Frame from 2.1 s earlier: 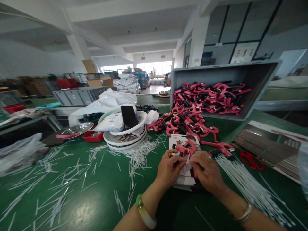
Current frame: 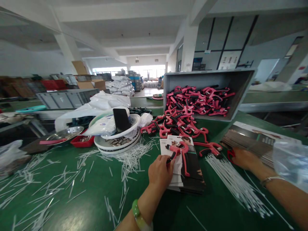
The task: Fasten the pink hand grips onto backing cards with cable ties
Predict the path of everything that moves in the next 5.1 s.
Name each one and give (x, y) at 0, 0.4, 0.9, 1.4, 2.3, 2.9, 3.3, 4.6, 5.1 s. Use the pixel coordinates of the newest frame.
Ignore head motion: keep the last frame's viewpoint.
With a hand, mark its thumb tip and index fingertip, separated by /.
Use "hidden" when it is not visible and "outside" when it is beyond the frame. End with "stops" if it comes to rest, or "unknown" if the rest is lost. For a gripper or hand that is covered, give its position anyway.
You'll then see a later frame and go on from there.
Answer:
red scissors: (225, 156) (222, 155) (209, 167) (203, 160) (200, 162) (197, 162) (200, 167) (186, 159) (190, 158)
left hand: (172, 161)/(171, 159) (171, 162)/(169, 155) (182, 156)/(180, 159) (179, 155)/(179, 159) (177, 154)/(177, 157) (177, 155)/(178, 157) (161, 148)/(156, 143) (173, 164)/(170, 161) (174, 164)/(173, 162)

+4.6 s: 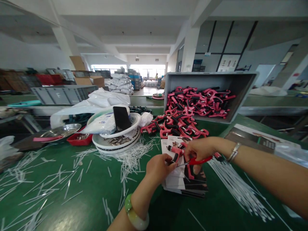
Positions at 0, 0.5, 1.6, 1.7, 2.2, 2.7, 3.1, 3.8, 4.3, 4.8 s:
pink and black hand grip: (181, 155) (184, 155) (187, 157) (187, 157) (109, 165) (71, 200) stops
printed backing card: (182, 165) (184, 165) (185, 165) (185, 165) (115, 168) (82, 196) stops
red scissors: (196, 162) (200, 161) (202, 166) (208, 166) (242, 170) (264, 172) stops
printed backing card: hidden hidden hidden hidden (183, 164) (183, 164) (180, 162) (186, 159) (182, 154) (192, 145)
white cable tie: hidden hidden hidden hidden hidden hidden hidden (222, 173) (208, 180) (225, 181)
left hand: (176, 165)/(172, 162) (177, 165)/(175, 163) (178, 163)/(175, 164) (180, 166)/(177, 163) (87, 181)/(87, 175) (119, 184)/(118, 174) (174, 160)/(166, 156) (177, 155)/(169, 148) (181, 159)/(174, 149) (186, 162)/(184, 153)
right hand: (200, 178)/(192, 165) (206, 179)/(195, 168) (206, 181)/(199, 174) (210, 180)/(202, 173) unknown

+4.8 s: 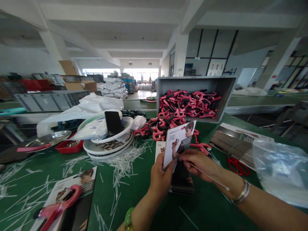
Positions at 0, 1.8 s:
printed backing card: (179, 145) (161, 156)
white cable tie: (206, 175) (149, 160)
left hand: (174, 161)/(172, 152) (158, 159)/(161, 159)
right hand: (177, 156)/(183, 160) (168, 137)/(169, 141)

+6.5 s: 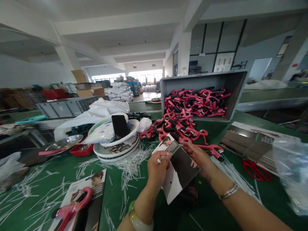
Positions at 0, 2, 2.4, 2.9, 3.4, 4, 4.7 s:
printed backing card: (175, 167) (171, 159) (173, 166) (171, 162) (174, 160) (173, 153) (176, 146)
white cable tie: (163, 157) hidden hidden (168, 143) (171, 142) hidden hidden
white cable tie: hidden (210, 150) (186, 160) (187, 161) (182, 167) (166, 162) (180, 156)
left hand: (170, 154)/(169, 155) (166, 167)/(159, 154) (165, 179)/(161, 158) (165, 173)/(159, 159) (174, 180)/(175, 170) (171, 163)/(171, 161) (184, 156)/(182, 160)

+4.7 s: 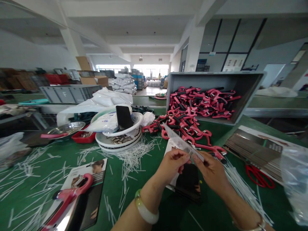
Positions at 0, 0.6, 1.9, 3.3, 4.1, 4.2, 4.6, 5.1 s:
printed backing card: (182, 144) (173, 148) (182, 158) (190, 163) stops
pink and black hand grip: (216, 151) (216, 151) (216, 151) (186, 156) stops
white cable tie: hidden hidden hidden (178, 144) (186, 148) stops
white cable tie: (187, 154) (178, 158) (183, 168) hidden hidden hidden hidden hidden
left hand: (192, 155)/(188, 159) (181, 159)/(175, 149) (168, 160)/(167, 150) (180, 146)/(178, 141) (185, 148)/(189, 148) (185, 148)/(190, 148) (185, 149)/(190, 149) (189, 147)/(189, 148)
right hand: (193, 155)/(188, 150) (187, 165)/(177, 156) (210, 135)/(210, 133) (191, 161)/(187, 161) (188, 150)/(187, 155) (188, 150)/(187, 155) (187, 150)/(189, 156) (188, 151)/(187, 152)

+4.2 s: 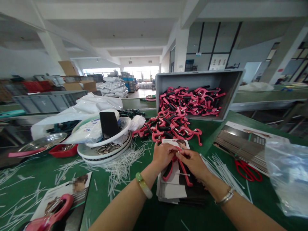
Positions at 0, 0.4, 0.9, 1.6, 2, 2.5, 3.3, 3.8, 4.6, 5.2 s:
white cable tie: (176, 151) (177, 151) (177, 151) (176, 151) (173, 154) (178, 156) (170, 157) hidden hidden hidden
white cable tie: hidden hidden hidden hidden hidden hidden (183, 176) (170, 163) stops
left hand: (175, 151)/(180, 150) (175, 152)/(180, 152) (178, 150)/(178, 151) (177, 156)/(177, 152) (173, 157)/(173, 154) (177, 154)/(175, 153) (161, 158)/(156, 155) (166, 166)/(168, 164) (166, 167)/(169, 165) (166, 168)/(168, 162)
right hand: (177, 153)/(177, 158) (176, 153)/(178, 159) (177, 154)/(177, 155) (177, 152)/(175, 154) (178, 164)/(177, 168) (180, 157)/(182, 163) (191, 179)/(188, 178) (178, 168)/(172, 165) (173, 166)/(172, 166) (172, 165)/(170, 168)

